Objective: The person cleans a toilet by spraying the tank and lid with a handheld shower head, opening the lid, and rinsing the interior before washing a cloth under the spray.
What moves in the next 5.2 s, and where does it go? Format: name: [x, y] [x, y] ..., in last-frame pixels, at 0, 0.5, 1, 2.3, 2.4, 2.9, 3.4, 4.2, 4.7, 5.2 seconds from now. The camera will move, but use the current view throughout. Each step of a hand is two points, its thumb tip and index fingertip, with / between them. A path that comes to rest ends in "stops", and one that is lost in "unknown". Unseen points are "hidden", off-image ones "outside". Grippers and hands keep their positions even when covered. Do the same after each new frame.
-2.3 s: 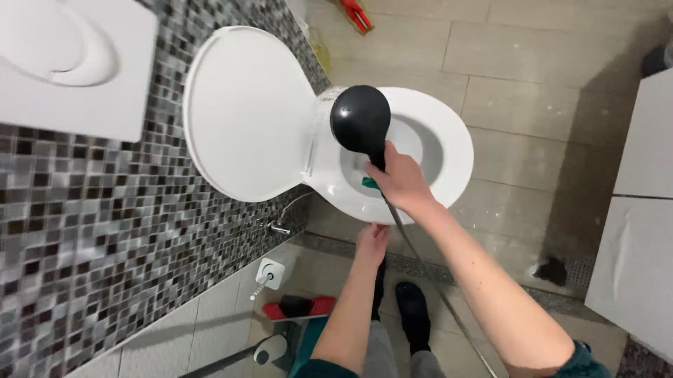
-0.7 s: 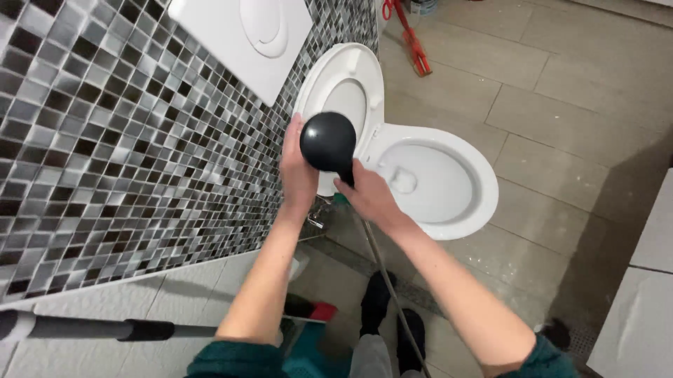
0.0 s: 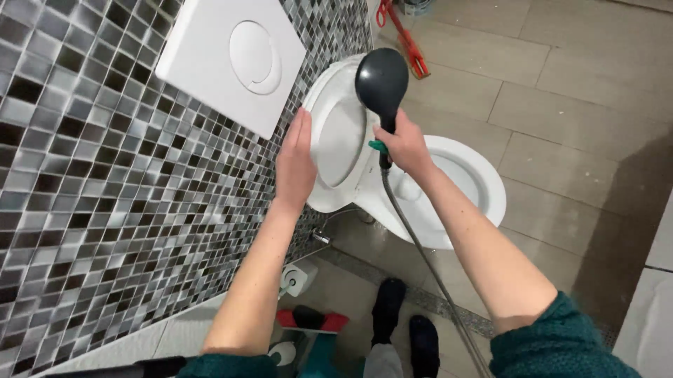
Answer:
black handheld shower head: [382, 81] [417, 103] [403, 150] [375, 192] [380, 180] [413, 165] [344, 232] [313, 218] [374, 212] [454, 152]
green cleaning cloth: [377, 146] [405, 158] [398, 198] [374, 231] [378, 223] [396, 207] hidden hidden hidden [434, 199]
white toilet seat: [342, 136] [343, 138] [344, 139] [347, 136] [346, 136] [345, 136] [376, 121] [383, 124] [347, 134] [338, 132]
white toilet lid: [338, 136] [340, 139] [339, 139] [341, 136] [340, 136] [340, 137] [368, 117] [376, 119] [342, 134] [335, 133]
left hand: [312, 144]/[307, 113] [315, 148]/[305, 116] [311, 147]/[305, 116] [300, 143]/[305, 110] [301, 140]/[305, 109] [308, 144]/[309, 111] [359, 158]/[367, 131] [368, 162]/[377, 135] [314, 142]/[316, 112] [292, 145]/[299, 111]
right hand: [377, 126]/[384, 124] [409, 139]/[412, 141] [395, 183]/[400, 185] [375, 219]/[382, 215] [374, 207]/[388, 202] [397, 190]/[402, 192] [365, 250]/[368, 244] [346, 246]/[350, 240] [380, 239]/[394, 236] [437, 184]/[451, 185]

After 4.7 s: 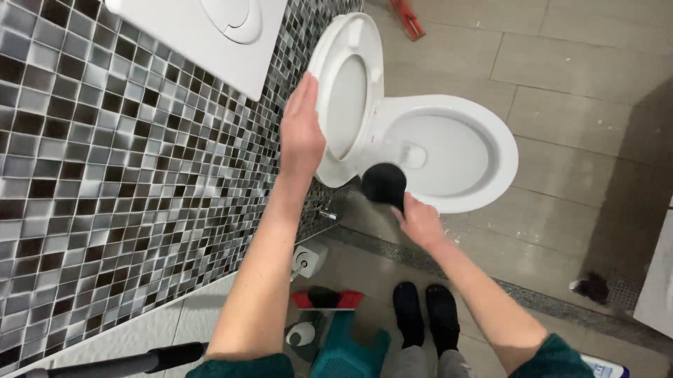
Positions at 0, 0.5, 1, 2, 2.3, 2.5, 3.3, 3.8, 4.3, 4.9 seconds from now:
black handheld shower head: [384, 184] [465, 110] [551, 134] [484, 223] [438, 227] [394, 234] [438, 232] [548, 197] [514, 136] [363, 197]
green cleaning cloth: hidden [447, 163] [523, 184] [478, 267] hidden hidden hidden [516, 238] [483, 187] [432, 234]
white toilet seat: [348, 102] [340, 100] [345, 100] [341, 119] stops
white toilet lid: [343, 103] [336, 102] [342, 102] [339, 119] stops
left hand: [315, 110]/[314, 76] [291, 116]/[294, 77] [308, 122]/[303, 91] [411, 243]/[412, 235] [404, 239]/[406, 234] [375, 222]/[381, 215] [396, 239]/[399, 233] [406, 242]/[409, 236] [399, 245]/[403, 239] [404, 240]/[391, 228]
right hand: [393, 211]/[407, 207] [449, 146]/[464, 146] [531, 161]/[541, 171] [479, 252]/[486, 250] [439, 255]/[452, 255] [407, 255]/[419, 254] [442, 255]/[457, 258] [523, 222]/[534, 224] [492, 171]/[499, 171] [373, 224]/[385, 216]

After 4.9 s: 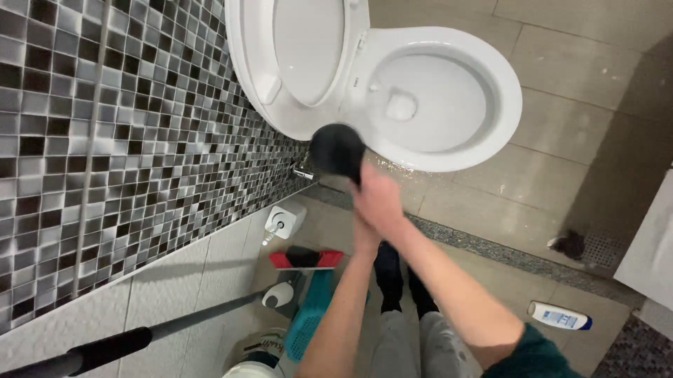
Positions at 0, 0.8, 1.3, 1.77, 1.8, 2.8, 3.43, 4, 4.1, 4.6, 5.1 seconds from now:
black handheld shower head: [336, 150] [307, 237] [328, 249] [293, 250] [288, 248] [304, 227] [294, 227] [312, 220] [313, 216] [333, 137] [418, 1]
green cleaning cloth: [415, 193] [344, 255] [334, 217] [321, 216] [320, 216] [281, 212] [301, 199] [315, 189] [327, 181] [389, 192] [440, 95]
left hand: [383, 200]/[369, 186] [354, 246]/[354, 251] [375, 266]/[374, 259] [340, 249]/[344, 242] [337, 248]/[341, 242] [338, 239]/[342, 240] [340, 236]/[346, 239] [361, 233]/[365, 241] [362, 230]/[365, 241] [390, 189]/[366, 166] [436, 136]/[424, 84]
right hand: [348, 182]/[362, 173] [327, 216]/[331, 235] [321, 221]/[332, 207] [289, 216]/[308, 217] [289, 217]/[304, 218] [290, 217]/[271, 205] [289, 211]/[297, 198] [303, 188]/[300, 180] [311, 177]/[310, 177] [370, 185]/[372, 172] [419, 87]/[439, 66]

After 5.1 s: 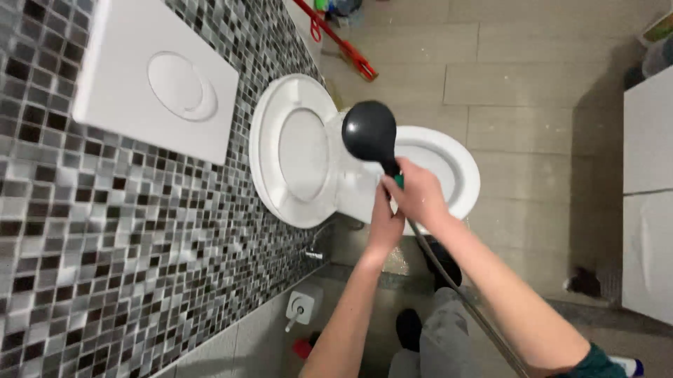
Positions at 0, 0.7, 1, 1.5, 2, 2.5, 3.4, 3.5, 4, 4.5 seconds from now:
black handheld shower head: [369, 131] outside [328, 9] [331, 42] [336, 84] [359, 104] [393, 94] [376, 94] [353, 101] [426, 115]
green cleaning cloth: [399, 182] [371, 39] [371, 42] hidden hidden hidden hidden hidden hidden hidden
white toilet seat: [300, 152] [297, 162] [294, 176] [294, 159] [294, 155] [295, 152] [297, 147] [297, 146] [296, 149] [296, 152]
white toilet lid: [298, 152] [292, 162] [289, 176] [288, 159] [289, 155] [290, 152] [291, 147] [291, 147] [293, 150] [295, 152]
left hand: [404, 209]/[386, 176] [304, 107]/[297, 97] [296, 121]/[294, 119] [295, 105]/[296, 108] [294, 102]/[295, 108] [292, 99]/[294, 105] [292, 96]/[294, 103] [292, 96]/[295, 103] [297, 99]/[298, 99] [366, 157]/[367, 149]
right hand: [383, 180]/[394, 164] [354, 36]/[357, 32] [359, 42]/[362, 40] [365, 59]/[370, 60] [365, 98]/[370, 98] [383, 118]/[391, 119] [414, 110]/[419, 111] [401, 109]/[404, 111] [384, 114]/[389, 112] [448, 139]/[454, 134]

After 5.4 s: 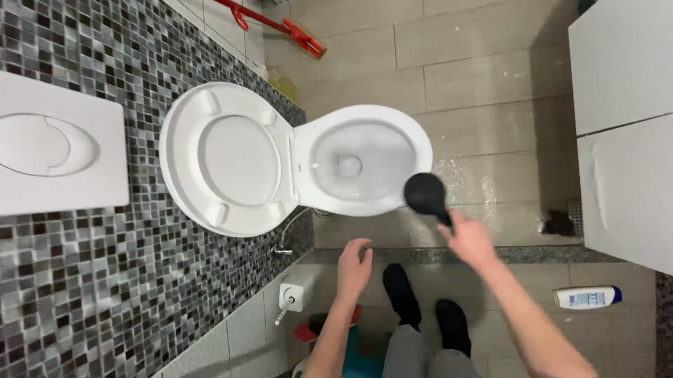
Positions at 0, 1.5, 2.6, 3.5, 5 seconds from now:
black handheld shower head: [425, 194] [390, 283] [421, 312] [445, 310] [477, 317]
green cleaning cloth: hidden [413, 250] hidden [458, 292] [667, 271]
left hand: [368, 249]/[370, 241] [443, 327]/[438, 307] [454, 375]/[445, 371] [477, 375]/[474, 367] outside
right hand: [444, 229]/[451, 215] [425, 246]/[410, 252] [421, 280]/[432, 285] [478, 292]/[484, 299] [511, 293]/[481, 289]

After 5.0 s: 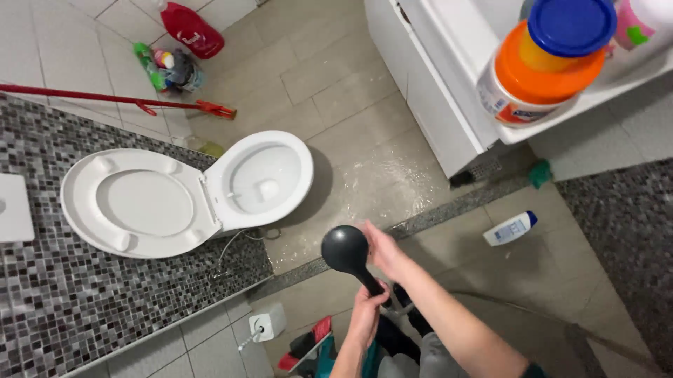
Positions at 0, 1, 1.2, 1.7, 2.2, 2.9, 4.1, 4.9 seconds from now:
black handheld shower head: [345, 250] [265, 304] [277, 305] [319, 292] [337, 247] [374, 219] [294, 220] [281, 242]
red cloth: hidden outside outside outside outside outside [280, 204] [289, 224]
left hand: [390, 296]/[384, 289] [263, 267]/[272, 249] [269, 288]/[271, 276] [291, 233]/[297, 226] [385, 37]/[391, 31] [446, 9]/outside [291, 213]/[286, 205] [281, 226]/[286, 230]
right hand: [365, 222]/[348, 230] [274, 327]/[278, 299] [285, 332]/[289, 309] [325, 318]/[330, 297] [334, 263]/[339, 249] [360, 233]/[354, 219] [293, 241]/[302, 212] [284, 256]/[287, 227]

